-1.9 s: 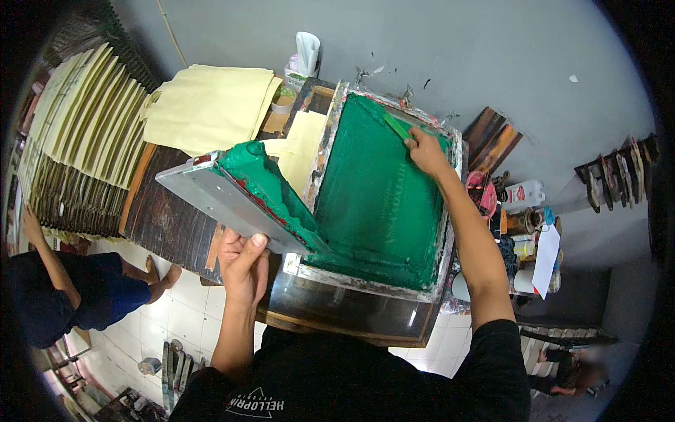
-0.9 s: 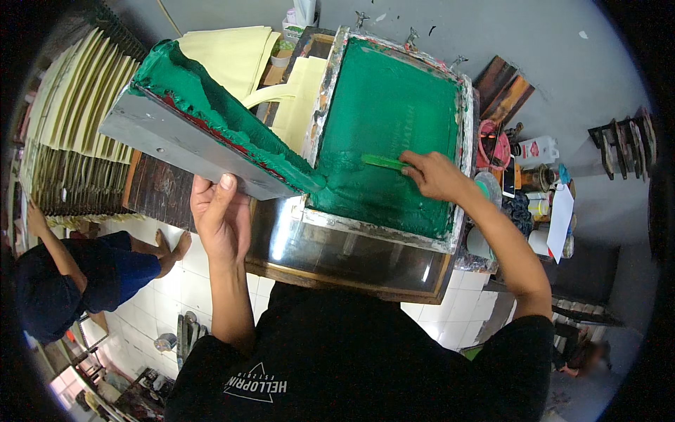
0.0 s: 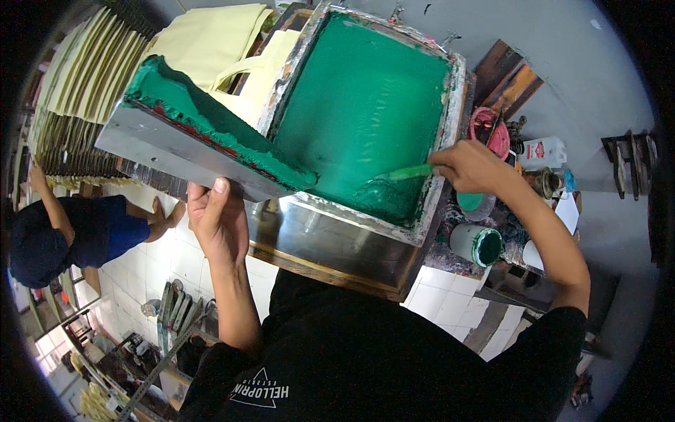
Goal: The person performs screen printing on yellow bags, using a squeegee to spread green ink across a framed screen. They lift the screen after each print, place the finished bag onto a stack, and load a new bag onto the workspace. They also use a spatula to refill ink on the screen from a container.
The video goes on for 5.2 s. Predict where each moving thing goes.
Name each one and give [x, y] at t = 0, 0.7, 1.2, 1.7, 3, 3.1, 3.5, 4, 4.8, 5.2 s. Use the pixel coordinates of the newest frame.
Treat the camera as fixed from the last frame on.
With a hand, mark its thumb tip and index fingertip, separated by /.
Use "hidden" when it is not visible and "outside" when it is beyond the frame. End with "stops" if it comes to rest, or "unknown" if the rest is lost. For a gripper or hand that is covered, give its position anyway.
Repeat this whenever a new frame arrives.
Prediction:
metal-handled squeegee: [200, 137] [287, 107] [381, 121] [519, 198] [512, 212] [511, 211] [513, 216] [521, 218] [525, 232] [530, 228]
green plastic spatula: [409, 173] [448, 194] [470, 198] [513, 271] [495, 270] [496, 272] [505, 280] [546, 287] [562, 272] [539, 268]
left hand: [215, 181]/[210, 153] [286, 152]/[285, 128] [373, 152]/[377, 140] [501, 220]/[503, 209] [493, 236]/[493, 227] [489, 235]/[491, 225] [492, 234]/[490, 231] [503, 223]/[505, 216] [510, 232]/[514, 224] [513, 229]/[518, 222]
right hand: [441, 173]/[438, 166] [475, 208]/[468, 207] [485, 226]/[478, 220] [507, 297]/[505, 291] [507, 284]/[507, 279] [509, 287]/[508, 282] [519, 299]/[520, 293] [552, 320]/[555, 313] [563, 306]/[569, 304] [544, 301]/[550, 300]

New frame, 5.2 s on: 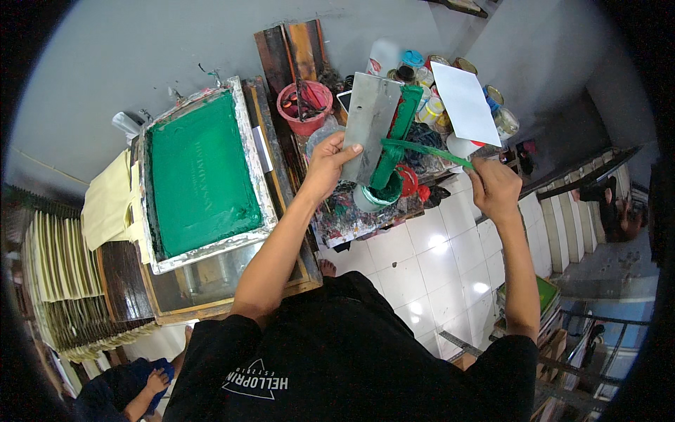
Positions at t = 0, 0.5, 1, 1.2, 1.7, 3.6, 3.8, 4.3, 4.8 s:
metal-handled squeegee: [380, 130] [383, 130] [384, 129] [384, 127] [381, 130] [122, 151] [121, 154] [114, 201] [125, 228]
green plastic spatula: [427, 150] [427, 158] [424, 166] [423, 175] [416, 186] [397, 197] [361, 198] [223, 82] [235, 74]
left hand: [360, 147]/[365, 137] [365, 146]/[369, 137] [367, 145]/[370, 136] [367, 142]/[371, 132] [366, 145]/[368, 135] [121, 175]/[122, 166] [120, 179]/[121, 169] [120, 229]/[119, 217] [135, 251]/[132, 242]
right hand: [472, 170]/[474, 163] [465, 177]/[469, 168] [461, 183]/[462, 176] [457, 187]/[455, 178] [451, 199]/[449, 190] [412, 237]/[411, 237] [371, 234]/[371, 232] [240, 60]/[235, 58] [234, 54]/[230, 49]

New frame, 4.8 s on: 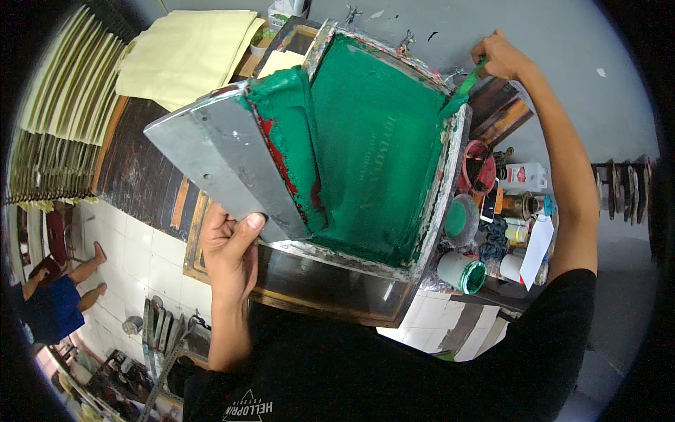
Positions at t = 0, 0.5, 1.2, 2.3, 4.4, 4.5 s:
metal-handled squeegee: [248, 156] [250, 128] [247, 160] [302, 142] [272, 116] [271, 116]
green plastic spatula: [464, 88] [452, 113] [437, 78] [450, 132] [399, 253] [398, 254]
left hand: [256, 215]/[247, 185] [264, 199]/[250, 165] [255, 209]/[245, 184] [298, 196]/[290, 173] [263, 171]/[260, 139] [262, 171]/[258, 139]
right hand: [485, 76]/[484, 67] [468, 102]/[462, 88] [449, 80]/[448, 69] [463, 138]/[463, 125] [420, 267]/[428, 266] [418, 266]/[426, 265]

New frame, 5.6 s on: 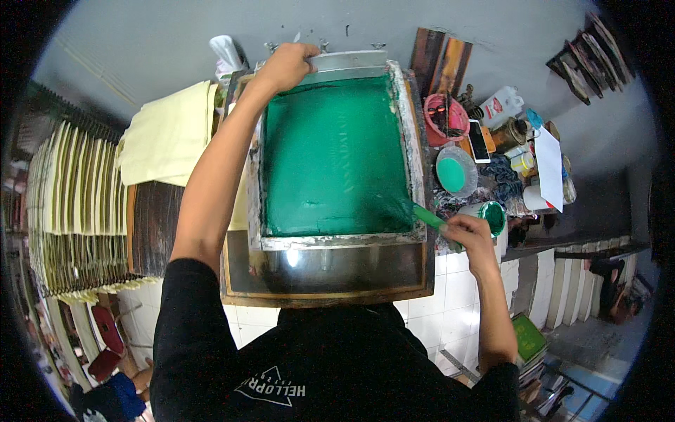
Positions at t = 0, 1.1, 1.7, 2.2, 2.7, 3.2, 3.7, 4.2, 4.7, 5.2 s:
green plastic spatula: [426, 216] [504, 214] [507, 239] [525, 230] [519, 232] [523, 234] [515, 238] [458, 211] [360, 194] [367, 157]
white tub of green ink: [485, 218] [485, 218] [486, 229] [497, 224] [491, 223] [498, 215] [483, 204] [414, 185] [342, 159] [324, 125]
left hand: [311, 69]/[312, 55] [468, 224]/[470, 186] [481, 249]/[476, 207] [482, 242]/[488, 201] [479, 243]/[477, 197] [481, 235]/[482, 188] [456, 223]/[462, 169] [394, 199]/[388, 147] [338, 178]/[320, 126] [332, 150]/[298, 97]
right hand: [443, 229]/[443, 231] [511, 217]/[512, 210] [508, 247]/[509, 241] [528, 247]/[530, 239] [523, 256]/[525, 245] [526, 252]/[527, 246] [518, 271]/[525, 257] [464, 230]/[466, 222] [373, 197]/[369, 194] [401, 176]/[399, 171]

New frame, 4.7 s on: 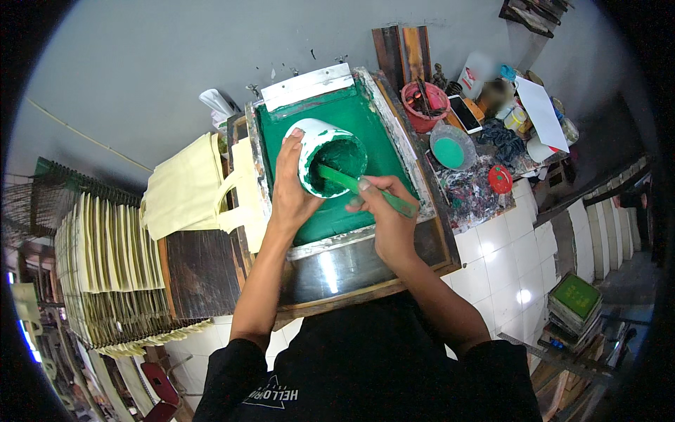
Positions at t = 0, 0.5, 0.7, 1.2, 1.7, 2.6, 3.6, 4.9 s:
green plastic spatula: [353, 185] [357, 154] [372, 134] [385, 110] [311, 142] [404, 106] [354, 140] [467, 111]
white tub of green ink: [327, 158] [309, 137] [308, 123] [219, 127] [180, 179] [273, 148] [282, 137] [374, 126]
left hand: [336, 180]/[302, 138] [324, 158]/[281, 122] [326, 143]/[285, 110] [249, 139]/[198, 130] [213, 193]/[160, 188] [296, 168]/[240, 135] [301, 156]/[258, 125] [391, 155]/[342, 105]
right hand: [365, 183]/[362, 183] [386, 160]/[384, 156] [407, 142]/[402, 138] [403, 107]/[398, 107] [303, 164]/[303, 150] [427, 106]/[412, 87] [398, 145]/[388, 138] [512, 96]/[499, 88]

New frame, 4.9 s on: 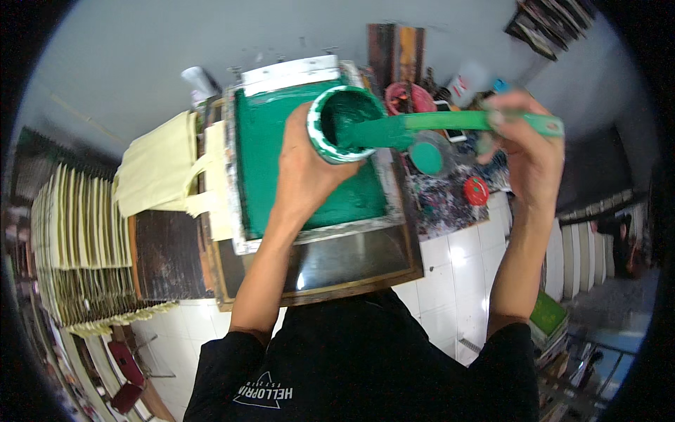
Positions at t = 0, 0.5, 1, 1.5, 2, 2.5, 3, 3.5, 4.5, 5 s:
metal-handled squeegee: [291, 77] [291, 77] [291, 77] [292, 81] [285, 86] [286, 112] [296, 179] [305, 212] [291, 109] [282, 89]
green plastic spatula: [448, 121] [487, 181] stops
white tub of green ink: [346, 126] [469, 191] [460, 184] [460, 184] [460, 184] [460, 184] [460, 184] [460, 184] [460, 184] hidden
left hand: [360, 157]/[315, 100] [473, 210]/[456, 179] [365, 98]/[360, 73] [262, 90]/[261, 80] [263, 88]/[258, 82] [264, 115]/[261, 110] [267, 185]/[263, 180] [282, 244]/[239, 203] [264, 229]/[219, 200] [263, 95]/[258, 83]
right hand: [499, 115]/[486, 103] [458, 228]/[469, 200] [461, 230]/[461, 220] [320, 76]/[320, 57] [296, 88]/[314, 77] [300, 115]/[321, 103] [309, 182]/[331, 168] [324, 210]/[338, 201] [304, 111]/[314, 97] [292, 96]/[312, 79]

